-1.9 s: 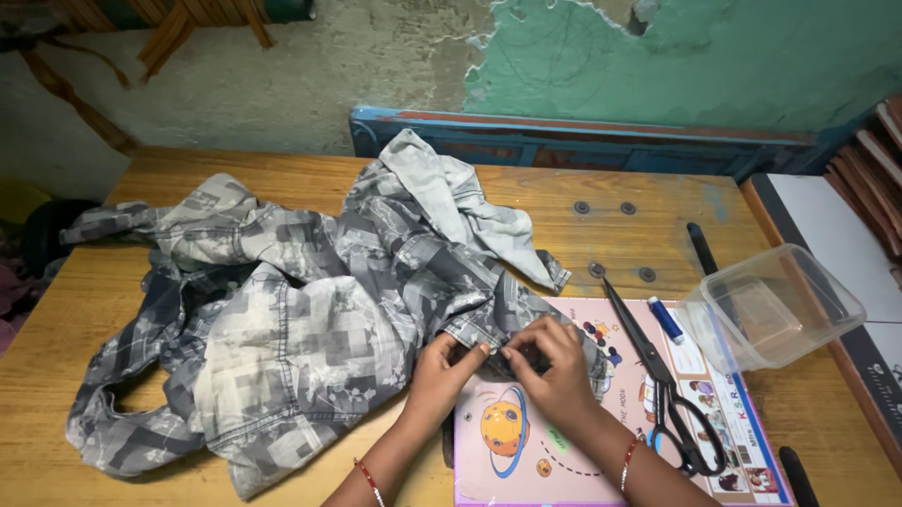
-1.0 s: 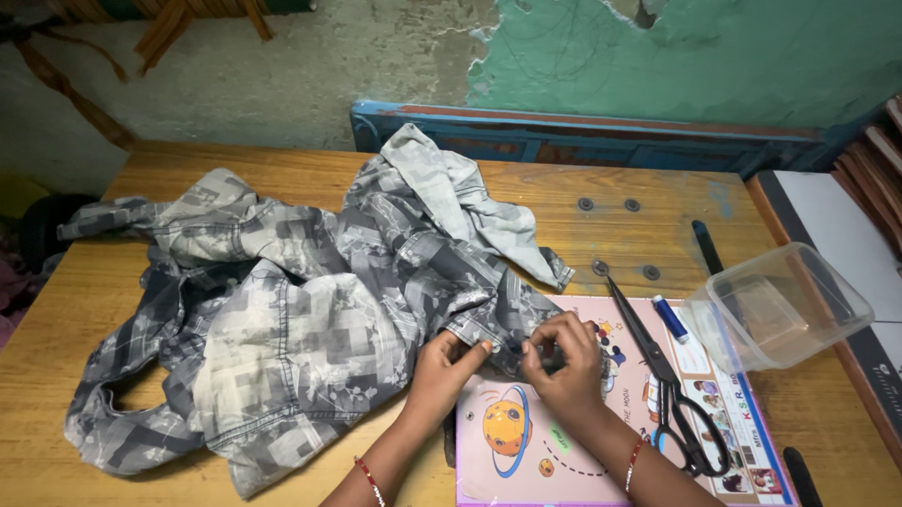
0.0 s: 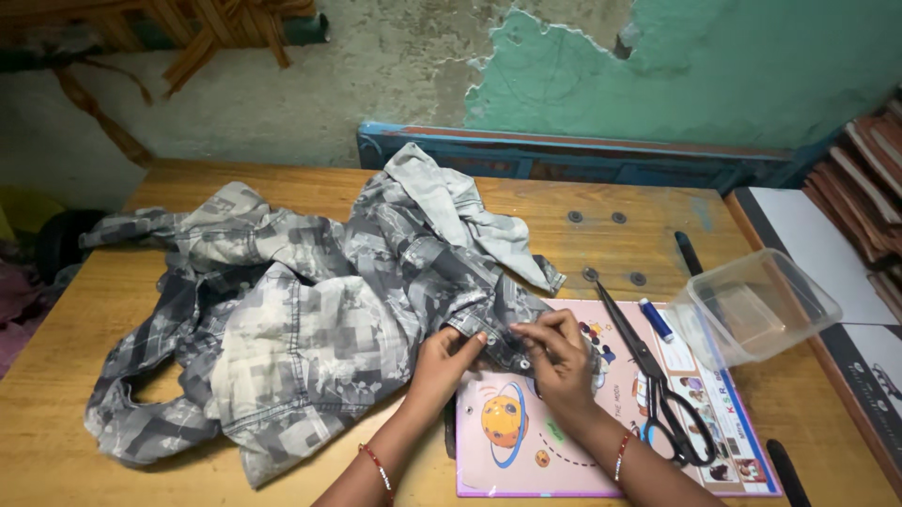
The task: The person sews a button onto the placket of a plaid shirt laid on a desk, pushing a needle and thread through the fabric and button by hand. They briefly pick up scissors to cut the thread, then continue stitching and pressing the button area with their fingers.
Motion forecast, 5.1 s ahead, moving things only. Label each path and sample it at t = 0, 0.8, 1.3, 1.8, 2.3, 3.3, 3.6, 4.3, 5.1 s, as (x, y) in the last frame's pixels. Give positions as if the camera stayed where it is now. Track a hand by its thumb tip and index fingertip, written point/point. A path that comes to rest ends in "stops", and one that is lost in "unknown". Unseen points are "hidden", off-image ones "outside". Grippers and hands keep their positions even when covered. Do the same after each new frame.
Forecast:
gray plaid shirt: (333, 310) (295, 362) (302, 408) (297, 431) (291, 440) (289, 447) (290, 454) (273, 443) (283, 425)
needle with dark thread: (510, 330) (489, 402) (501, 458) (497, 479) (490, 486) (487, 469) (504, 460) (478, 462) (465, 456)
left hand: (482, 339)/(484, 346) (463, 388)/(466, 395) (483, 440)/(479, 443) (493, 460)/(487, 469) (484, 455)/(481, 466) (469, 463)/(465, 460) (488, 505)/(486, 473) (461, 485)/(461, 471) (455, 448)/(450, 431)
right hand: (529, 341)/(516, 327) (500, 410)/(502, 408) (515, 470)/(519, 467) (513, 485)/(516, 477) (507, 496)/(509, 486) (510, 484)/(498, 468) (521, 462)/(513, 453) (487, 471)/(484, 456) (536, 423)/(527, 397)

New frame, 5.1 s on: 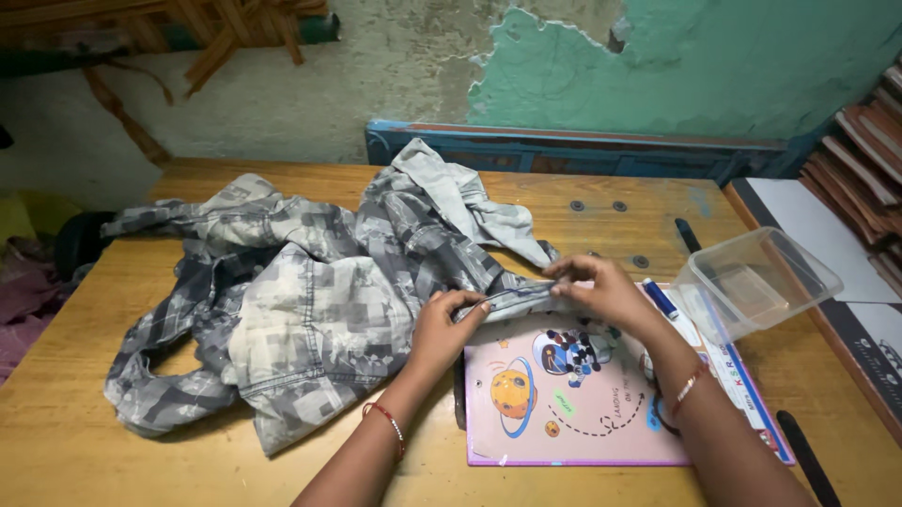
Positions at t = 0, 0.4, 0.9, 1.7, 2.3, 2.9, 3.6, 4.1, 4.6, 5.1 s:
needle with dark thread: (497, 302) (492, 296) (487, 306) (565, 258) (503, 303) (541, 279) (543, 272) (413, 294) (500, 332) (505, 328)
left hand: (486, 309)/(481, 301) (484, 306)/(478, 306) (483, 309)/(479, 308) (487, 310)/(480, 312) (488, 310)/(481, 314) (490, 310)/(485, 308) (496, 318)/(485, 317) (486, 321)/(483, 311) (483, 309)/(489, 313) (487, 315)/(492, 317)
right hand: (552, 291)/(544, 273) (504, 304)/(502, 293) (498, 316)/(495, 308) (576, 250)/(570, 241) (505, 310)/(513, 305) (542, 281)/(552, 283) (543, 272)/(553, 274) (447, 311)/(416, 294) (517, 333)/(512, 320) (513, 335)/(508, 325)

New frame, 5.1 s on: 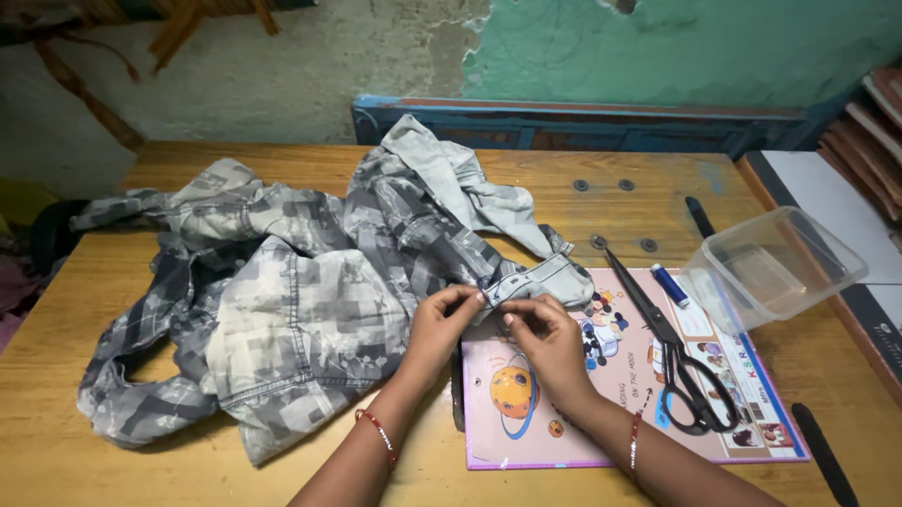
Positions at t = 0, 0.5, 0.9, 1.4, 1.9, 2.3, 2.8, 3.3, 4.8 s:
needle with dark thread: (499, 313) (498, 314) (496, 316) (495, 315) (496, 315) (496, 314) (499, 309) (508, 306) (573, 313)
left hand: (480, 300)/(485, 301) (480, 301)/(483, 299) (482, 303)/(485, 308) (484, 302)/(485, 310) (484, 302)/(487, 310) (484, 305)/(486, 314) (491, 309)/(487, 314) (499, 316)/(490, 313) (491, 310)/(480, 313)
right hand: (508, 320)/(502, 310) (507, 320)/(502, 311) (503, 320)/(502, 314) (503, 323)/(500, 314) (505, 322)/(501, 314) (505, 320)/(503, 314) (510, 316)/(508, 306) (515, 304)/(516, 303) (603, 313)/(590, 306)

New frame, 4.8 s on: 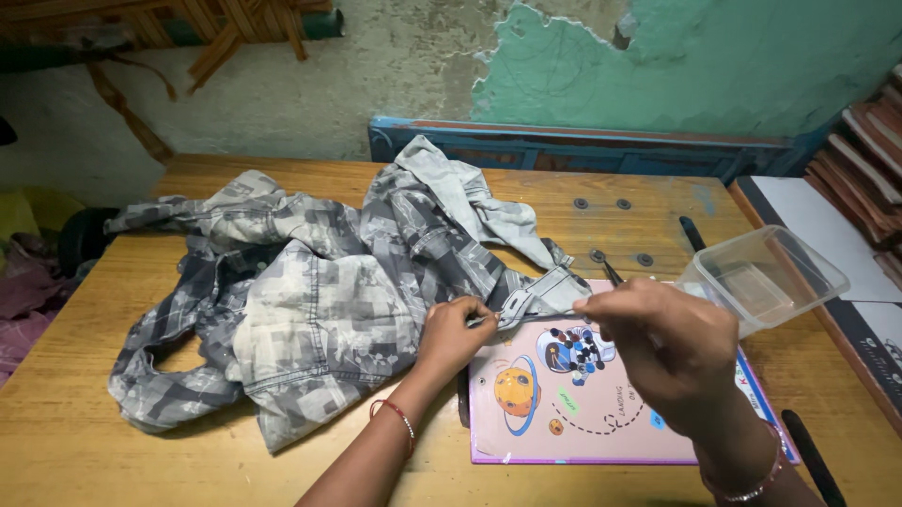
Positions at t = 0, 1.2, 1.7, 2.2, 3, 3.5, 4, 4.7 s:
large black scissors: (617, 282) (617, 282) (668, 344) (667, 357) (577, 402) (575, 399) (594, 399) (676, 351)
needle with dark thread: (571, 310) (563, 353) (561, 375) (561, 375) (561, 375) (561, 375) (561, 375) (528, 377)
left hand: (495, 319)/(484, 322) (503, 330)/(503, 320) (505, 332)/(505, 327) (496, 322)/(496, 314) (490, 313)/(491, 307) (487, 313)/(488, 307) (488, 312)/(488, 307) (499, 314)/(501, 312)
right hand: (598, 312)/(587, 305) (572, 354)/(568, 340) (669, 399)/(683, 366) (689, 385)/(678, 399) (621, 433)/(621, 478) (612, 432)/(605, 469) (613, 432)/(616, 458) (677, 403)/(705, 377)

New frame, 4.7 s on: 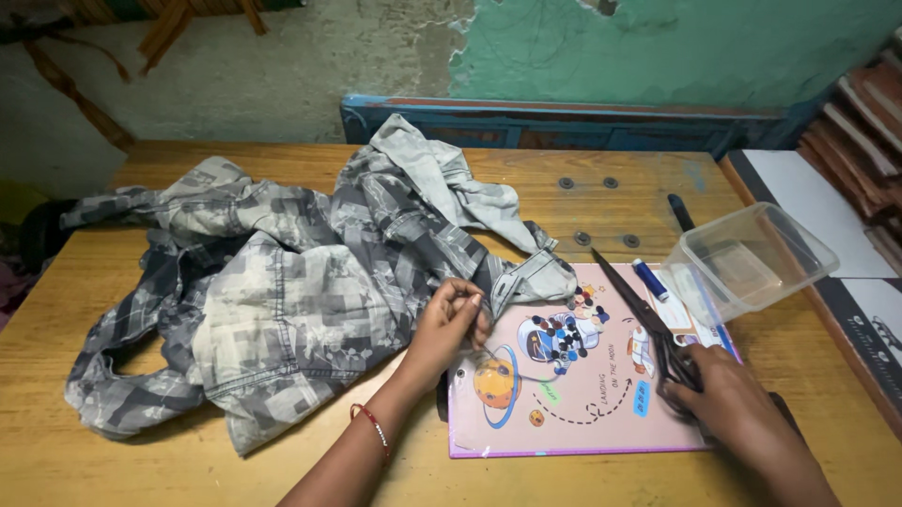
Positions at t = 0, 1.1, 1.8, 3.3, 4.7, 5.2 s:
needle with dark thread: (507, 365) (514, 316) (512, 330) (515, 340) (518, 346) (523, 352)
left hand: (478, 301)/(480, 298) (501, 326)/(510, 318) (506, 330)/(503, 330) (509, 337)/(506, 330) (505, 331)/(502, 328) (502, 326)/(498, 324)
right hand: (660, 385)/(689, 359) (531, 320)/(533, 299) (523, 331)/(523, 322) (520, 351)/(536, 343) (545, 316)/(535, 296) (547, 347)/(548, 342)

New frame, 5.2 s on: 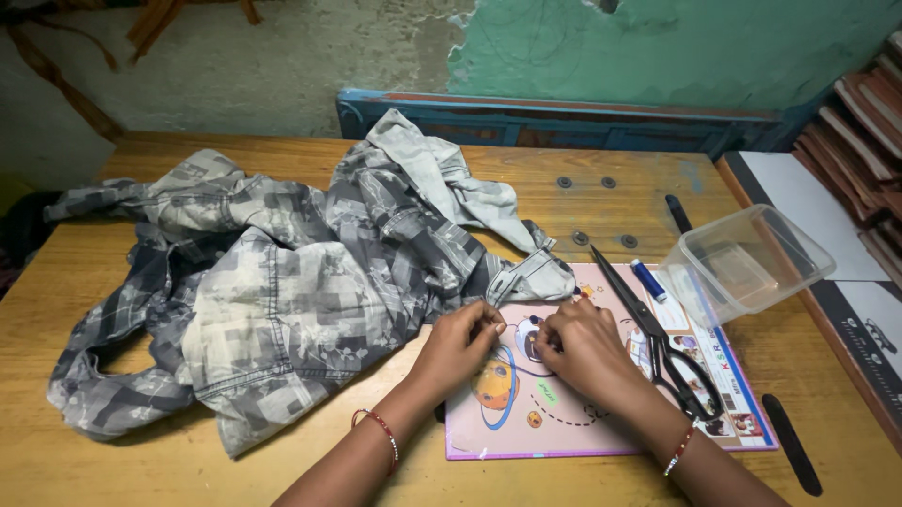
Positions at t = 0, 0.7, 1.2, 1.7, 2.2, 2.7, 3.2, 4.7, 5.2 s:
gray plaid shirt: (311, 279) (311, 279) (311, 279) (311, 279) (311, 279) (311, 279) (314, 280) (292, 264) (317, 257)
needle with dark thread: (520, 353) (520, 350) (525, 355) (523, 355) (556, 299) (576, 277) (480, 274) hidden hidden
left hand: (500, 328)/(495, 325) (499, 326)/(494, 323) (500, 327)/(496, 324) (499, 327)/(495, 324) (494, 319)/(493, 320) (489, 310)/(492, 313) (456, 277)/(465, 300) (361, 226)/(367, 240) (482, 278)/(493, 294)
right hand: (544, 349)/(545, 344) (543, 339)/(550, 337) (548, 349)/(560, 342) (547, 345)/(551, 339) (580, 314)/(572, 300) (606, 262)/(592, 261) (497, 300)/(482, 273) (547, 271)/(546, 262) (559, 263)/(561, 256)

